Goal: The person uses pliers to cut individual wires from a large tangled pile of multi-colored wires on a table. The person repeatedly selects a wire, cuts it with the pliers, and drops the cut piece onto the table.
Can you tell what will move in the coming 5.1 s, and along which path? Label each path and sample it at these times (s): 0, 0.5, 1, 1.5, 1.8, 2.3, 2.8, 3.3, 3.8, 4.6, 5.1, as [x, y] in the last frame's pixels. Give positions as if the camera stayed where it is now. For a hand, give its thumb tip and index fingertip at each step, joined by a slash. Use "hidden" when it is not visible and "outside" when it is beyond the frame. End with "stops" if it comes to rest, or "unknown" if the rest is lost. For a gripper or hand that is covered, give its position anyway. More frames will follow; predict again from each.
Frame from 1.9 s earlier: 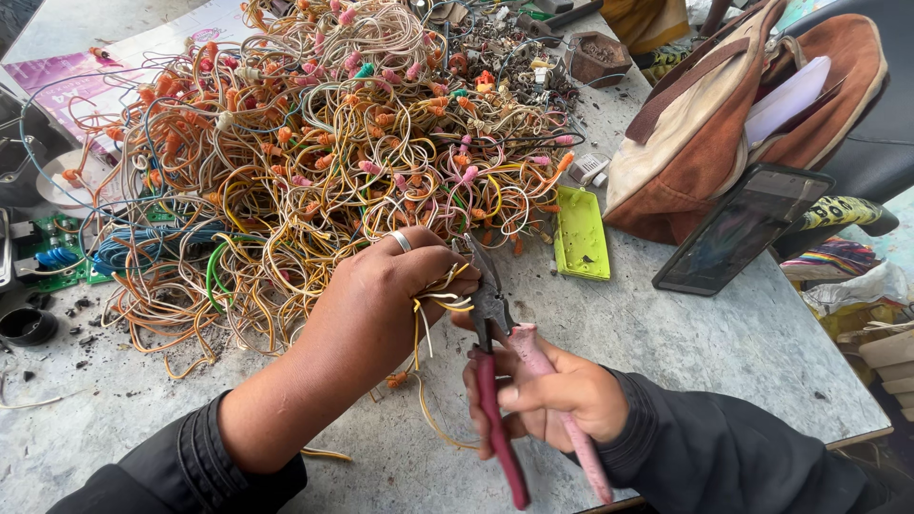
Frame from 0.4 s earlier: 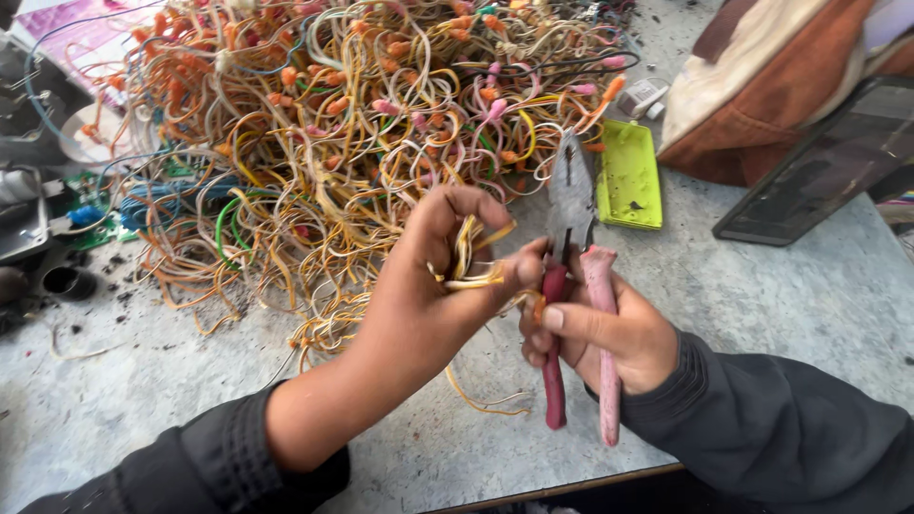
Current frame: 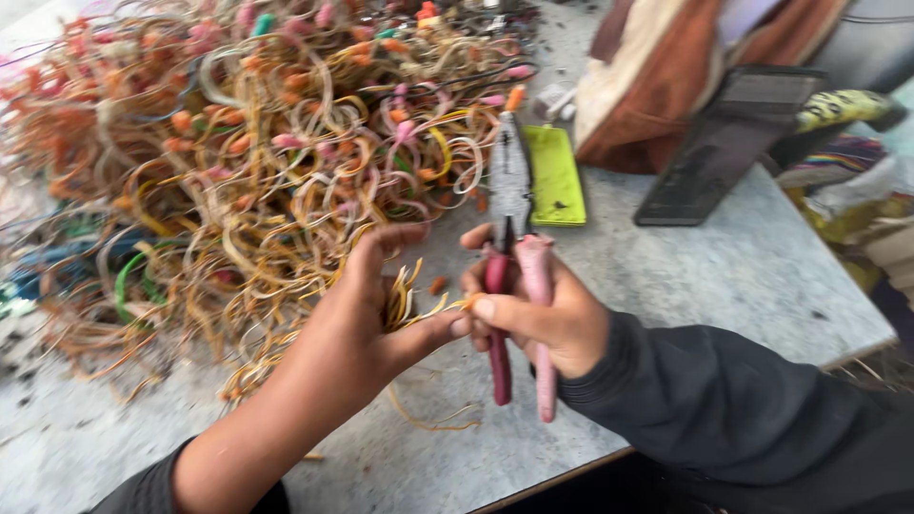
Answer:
pliers with red and pink handles: [516, 243] [505, 261] [479, 292] [469, 309] [451, 305] [424, 288] [444, 287] [453, 282] [444, 286] [514, 268] [518, 286]
bunch of yellow and white wires: [403, 304] [385, 285] [368, 263] [369, 253] [364, 255] [317, 277] [353, 273] [356, 269] [273, 296] [356, 305] [344, 292]
left hand: [463, 327]/[430, 258] [428, 290]/[424, 277] [413, 261]/[389, 256] [413, 253]/[347, 278] [401, 264]/[346, 283] [354, 271]/[316, 272] [374, 291]/[346, 268] [382, 277]/[360, 254] [275, 202]/[311, 238] [399, 282]/[380, 288] [386, 244]/[407, 233]
right hand: [487, 310]/[473, 245] [486, 302]/[460, 248] [478, 341]/[444, 268] [470, 362]/[440, 285] [451, 362]/[428, 283] [428, 341]/[398, 262] [437, 332]/[409, 284] [436, 320]/[418, 322] [432, 346]/[400, 302] [463, 316]/[454, 300] [462, 323]/[462, 312]

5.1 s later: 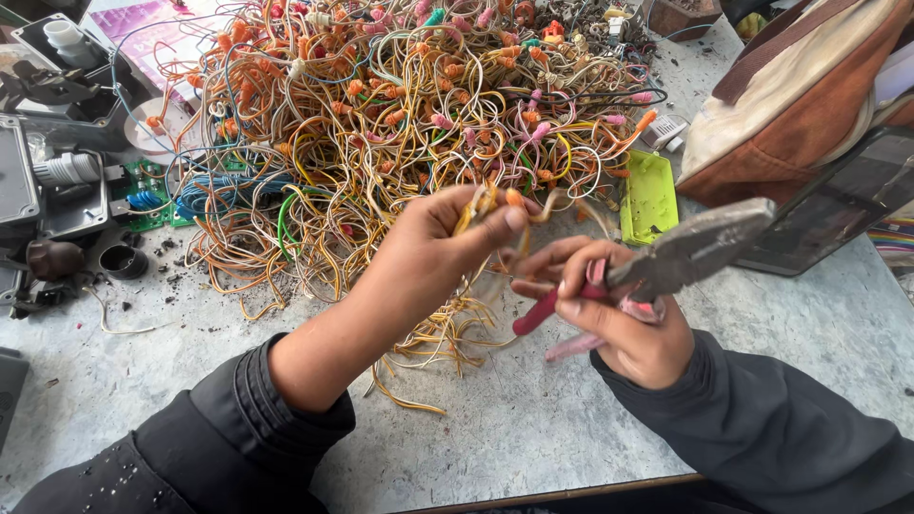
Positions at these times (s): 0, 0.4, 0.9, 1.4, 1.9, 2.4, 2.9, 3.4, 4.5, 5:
pliers with red and pink handles: [633, 281] [650, 276] [656, 285] [634, 263] [643, 248] [595, 291] [586, 279] [582, 276] [588, 264] [600, 262]
bunch of yellow and white wires: [464, 257] [476, 251] [457, 241] [487, 276] [490, 267] [460, 239] [492, 262] [533, 305] [527, 296] [536, 301]
left hand: [515, 221]/[528, 216] [526, 237]/[522, 221] [478, 195]/[489, 194] [530, 292]/[522, 268] [531, 271]/[526, 258] [487, 198]/[508, 186] [527, 257]/[533, 227] [539, 325]/[545, 276] [558, 309]/[550, 287] [548, 316]/[556, 286]
right hand: [568, 306]/[573, 296] [583, 291]/[585, 276] [583, 301]/[581, 285] [565, 288]/[584, 272] [580, 272]/[589, 262] [541, 318]/[535, 268] [546, 315]/[532, 258] [542, 319]/[528, 293] [532, 301]/[525, 257] [531, 304]/[521, 276]

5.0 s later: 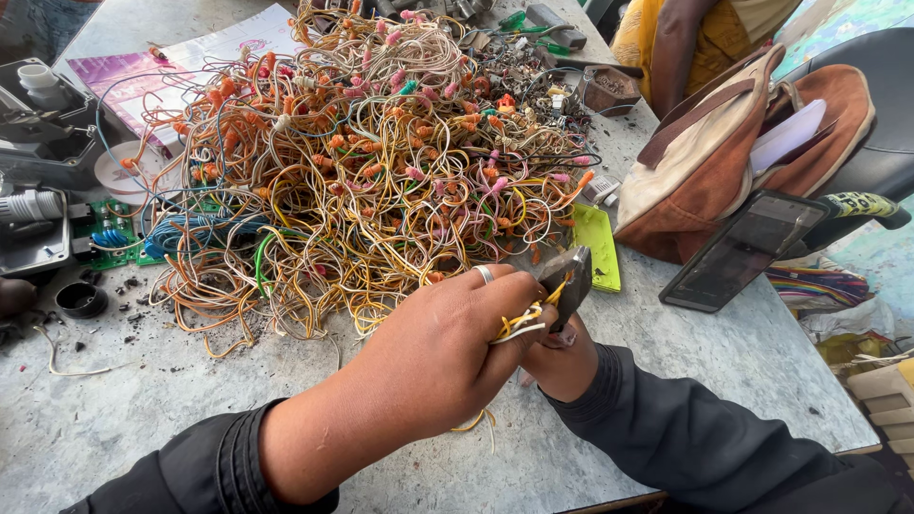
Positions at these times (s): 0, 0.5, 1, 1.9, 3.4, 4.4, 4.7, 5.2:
pliers with red and pink handles: [561, 300] [546, 311] [535, 298] [567, 307] [539, 301] [522, 280] [509, 284] [502, 276]
bunch of yellow and white wires: [514, 328] [502, 327] [495, 327] [430, 275] [417, 293] [428, 296] [415, 294] [412, 298]
left hand: [525, 341]/[531, 315] [523, 345]/[525, 308] [525, 336]/[515, 309] [478, 250]/[445, 223] [453, 242]/[465, 222] [448, 232]/[474, 206] [442, 218]/[469, 208] [455, 245]/[457, 232]
right hand: [502, 339]/[492, 313] [498, 355]/[518, 278] [510, 337]/[508, 301] [518, 331]/[527, 317] [520, 331]/[521, 310] [525, 316]/[528, 280] [512, 330]/[510, 276] [525, 319]/[515, 283]

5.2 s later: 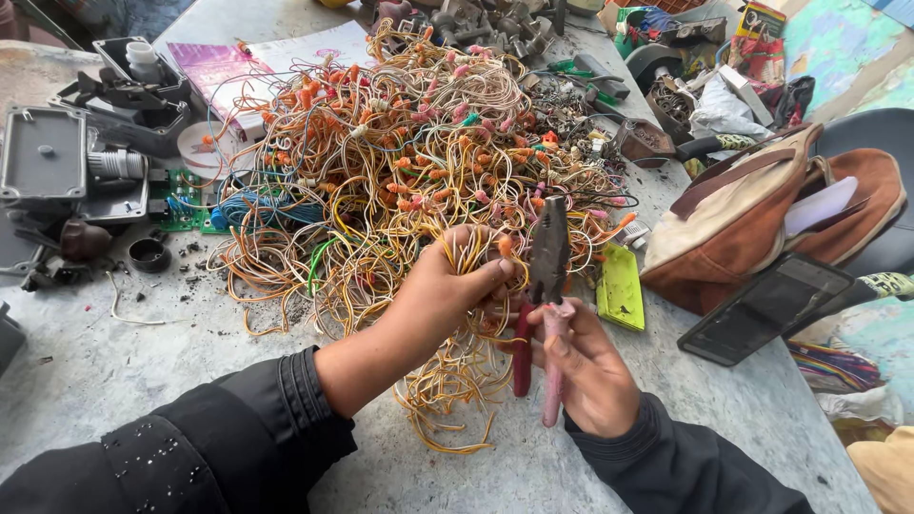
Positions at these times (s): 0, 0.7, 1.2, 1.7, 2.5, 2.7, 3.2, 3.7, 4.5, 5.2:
pliers with red and pink handles: [544, 300] [580, 294] [598, 291] [560, 300] [522, 315] [529, 316] [528, 315] stops
bunch of yellow and white wires: [460, 307] [492, 335] [485, 330] [458, 297] [459, 306] [469, 305] [468, 307] [469, 315] [470, 314] [473, 321]
left hand: [507, 264]/[509, 253] [530, 333]/[521, 304] [531, 317]/[523, 309] [493, 236]/[485, 236] [498, 242]/[496, 242] [499, 246]/[498, 246] [507, 262]/[513, 253] [500, 273]/[505, 257] [498, 272]/[501, 254] [495, 273]/[491, 270]
right hand: [561, 342]/[555, 308] [555, 325]/[579, 326] [567, 321]/[593, 318] [555, 361]/[557, 302] [528, 379]/[518, 313] [530, 371]/[527, 311] [515, 380]/[530, 311] [501, 412]/[526, 333] [488, 409]/[550, 305] [515, 377]/[537, 287]

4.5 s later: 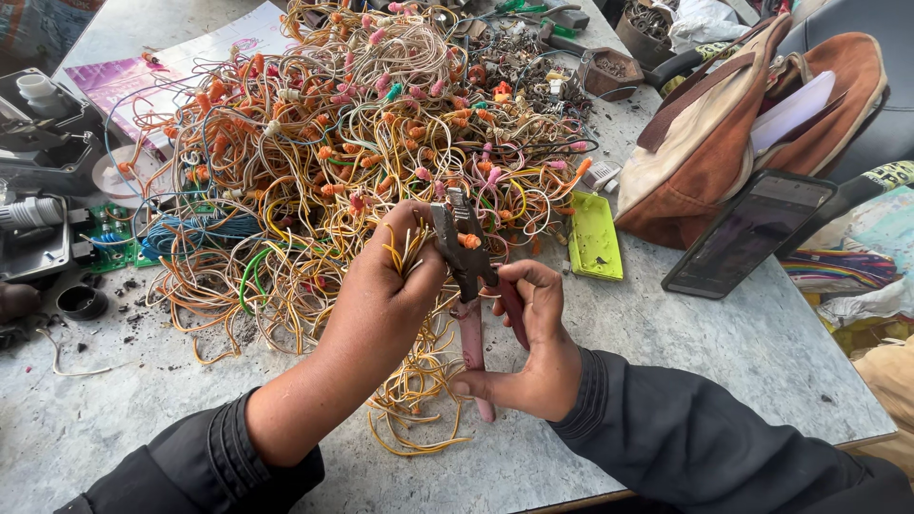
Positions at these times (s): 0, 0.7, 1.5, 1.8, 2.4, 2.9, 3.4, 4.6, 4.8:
pliers with red and pink handles: [477, 286] [479, 281] [484, 280] [487, 276] [527, 270] [604, 219] [577, 264] [599, 239] [561, 269]
bunch of yellow and white wires: [414, 300] [443, 302] [445, 306] [449, 305] [385, 273] [455, 323] [432, 332] [481, 320] [481, 320]
left hand: [438, 249]/[440, 227] [436, 250]/[431, 247] [439, 252]/[433, 250] [445, 258]/[447, 250] [401, 201]/[398, 177] [473, 337]/[484, 304] [439, 319]/[409, 319] [477, 352]/[494, 333] [470, 354]/[497, 328]
right hand: [457, 391]/[505, 272] [479, 354]/[489, 255] [468, 340]/[486, 261] [476, 318]/[485, 277] [511, 318]/[492, 294] [574, 268]/[552, 244] [574, 305]/[547, 274] [616, 290]/[569, 250] [585, 310]/[540, 270]

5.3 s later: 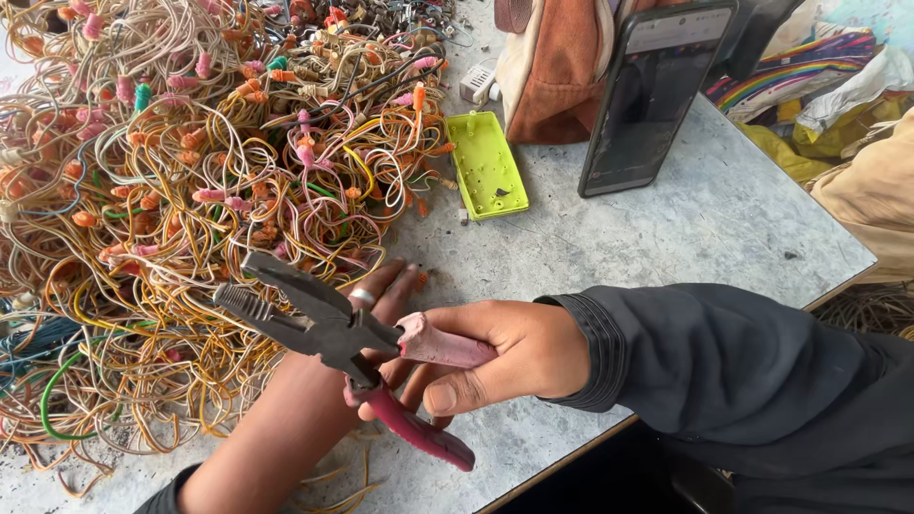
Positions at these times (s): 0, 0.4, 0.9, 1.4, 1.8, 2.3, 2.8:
pliers with red and pink handles: [364, 347] [375, 313] [485, 172] [434, 228] [441, 213] [414, 241] [419, 245]
left hand: [407, 355]/[422, 281] [414, 363]/[432, 340] [371, 339]/[406, 294] [399, 367]/[413, 330] [431, 348]/[439, 316] [443, 362]/[444, 313] [438, 352]/[438, 321]
right hand: [431, 402]/[367, 375] [446, 371]/[378, 324] [512, 248]/[438, 195] [486, 295]/[410, 244] [481, 287]/[418, 240] [467, 306]/[403, 257] [481, 311]/[415, 271]

